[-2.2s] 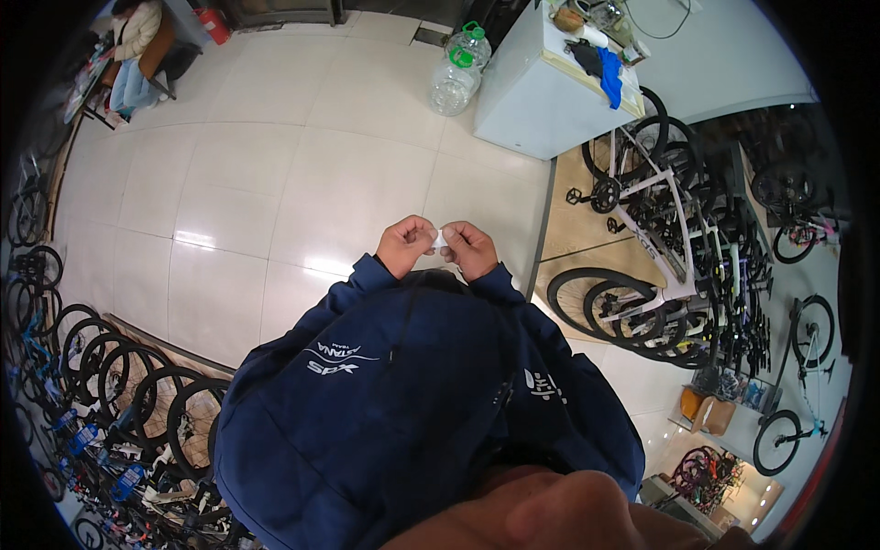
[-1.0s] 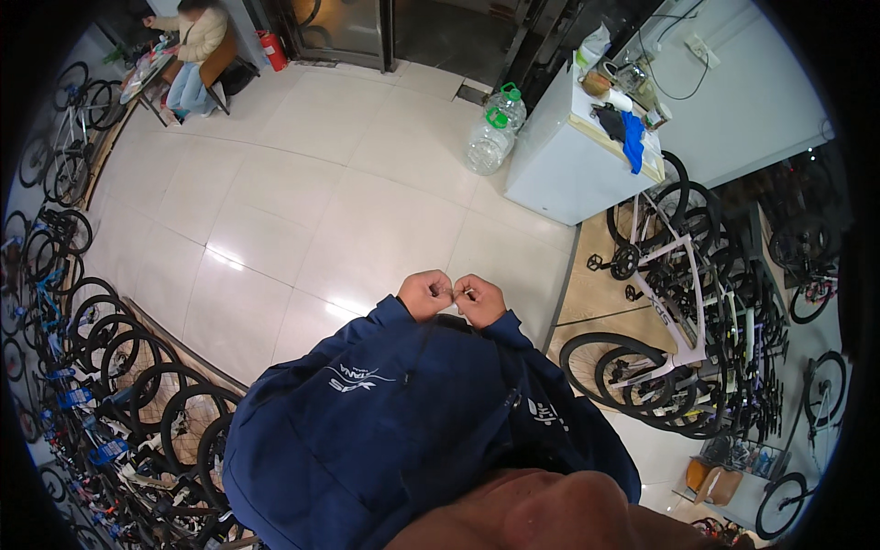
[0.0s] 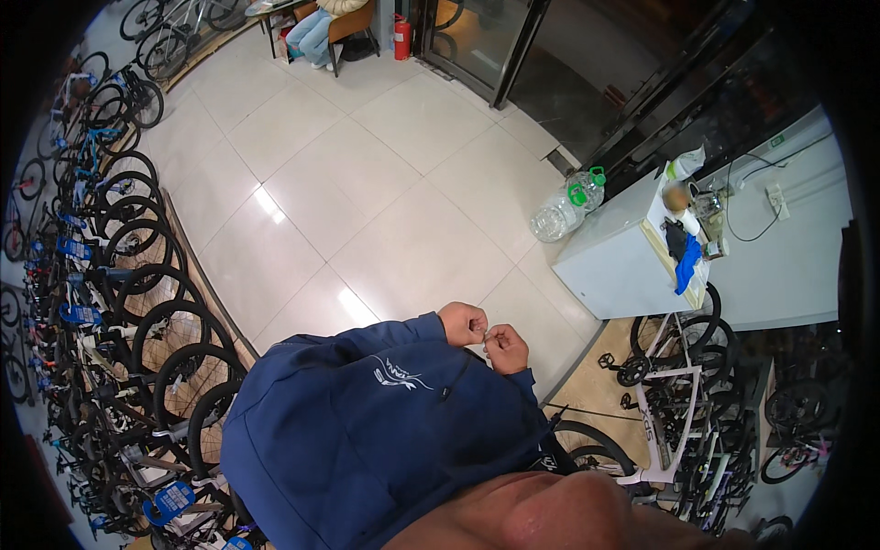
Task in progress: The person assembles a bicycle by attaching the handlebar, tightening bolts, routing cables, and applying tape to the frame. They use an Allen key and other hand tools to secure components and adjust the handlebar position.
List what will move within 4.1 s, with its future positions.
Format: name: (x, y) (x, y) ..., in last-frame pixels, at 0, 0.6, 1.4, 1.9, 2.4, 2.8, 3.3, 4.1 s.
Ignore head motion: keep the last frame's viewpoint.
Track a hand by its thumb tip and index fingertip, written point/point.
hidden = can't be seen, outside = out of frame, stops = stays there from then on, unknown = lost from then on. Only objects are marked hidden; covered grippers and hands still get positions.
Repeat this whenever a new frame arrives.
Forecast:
small white paper piece: (485, 338) (483, 341) (476, 342) (472, 343) (481, 337) (491, 335) (508, 344) (527, 300)
left hand: (480, 336)/(480, 332) (476, 337)/(480, 333) (471, 338)/(471, 336) (468, 336)/(470, 336) (472, 336)/(474, 335) (481, 333)/(486, 332) (502, 338)/(507, 337) (523, 299)/(523, 297)
right hand: (487, 336)/(488, 335) (487, 339)/(489, 338) (482, 344)/(480, 338) (483, 343)/(480, 339) (489, 340)/(491, 336) (490, 340)/(492, 338) (516, 349)/(516, 345) (531, 302)/(534, 299)

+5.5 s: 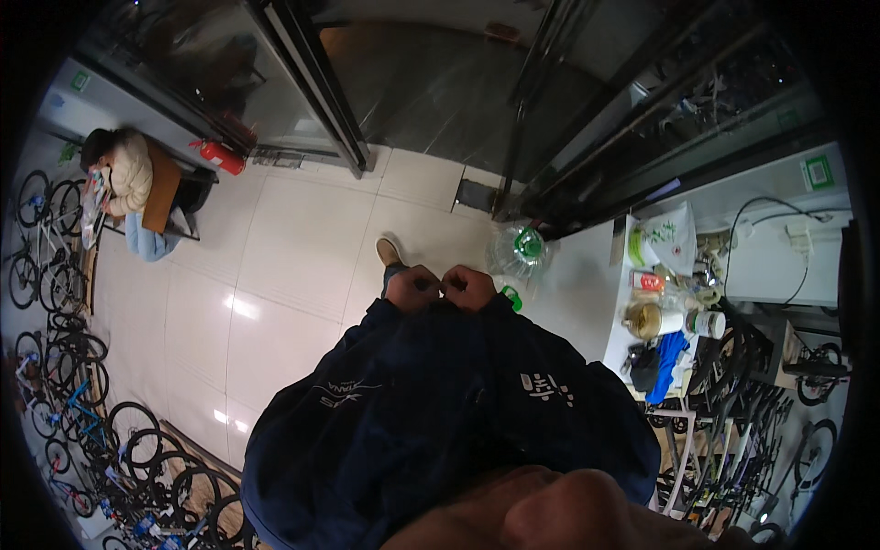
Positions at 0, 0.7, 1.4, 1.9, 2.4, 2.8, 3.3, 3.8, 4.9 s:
small white paper piece: (441, 291) (420, 129) (478, 58) outside hidden hidden hidden hidden hidden
left hand: (434, 289)/(432, 285) (419, 124)/(417, 129) (476, 54)/(473, 59) outside (447, 30)/(438, 35) (408, 98)/(409, 98) (424, 108)/(423, 110) (444, 105)/(443, 107) (467, 101)/(465, 99)
right hand: (441, 287)/(444, 281) (427, 125)/(426, 127) (484, 56)/(487, 60) (486, 55)/(487, 60) (471, 65)/(465, 73) (442, 151)/(438, 157) (380, 208)/(375, 213) (377, 199)/(372, 203) (371, 188)/(366, 192)

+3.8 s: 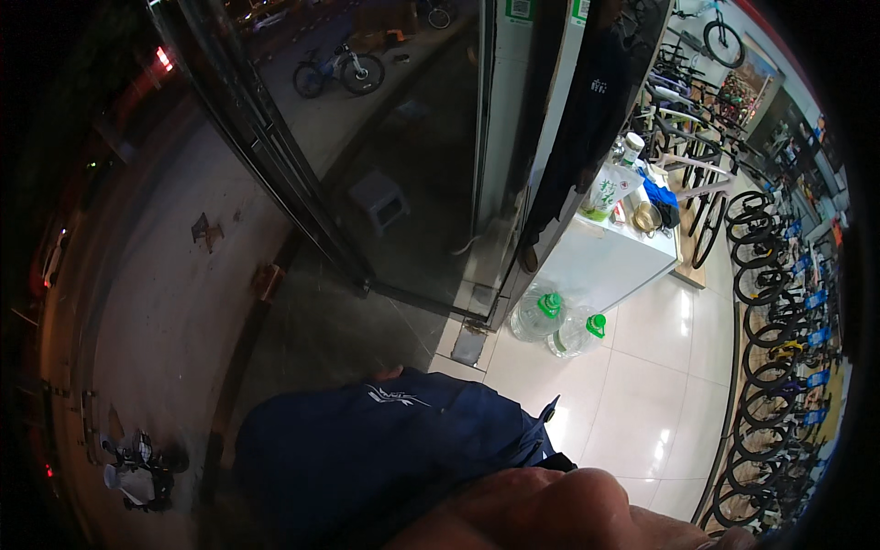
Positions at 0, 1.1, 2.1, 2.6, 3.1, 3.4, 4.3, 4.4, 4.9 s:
left hand: (411, 373)/(407, 374) (408, 348)/(401, 349) (451, 350)/(438, 359) (491, 348)/(487, 345) (558, 332)/(554, 329) (574, 332)/(569, 328) (669, 363)/(663, 363) (667, 363)/(661, 361) (721, 350)/(719, 350)
right hand: (517, 444)/(516, 448) (505, 450)/(504, 454) (520, 474)/(516, 476) (540, 479)/(536, 481) (600, 458)/(595, 460) (609, 453)/(604, 453) (667, 471)/(663, 470) (662, 464)/(658, 463) (705, 453)/(700, 452)

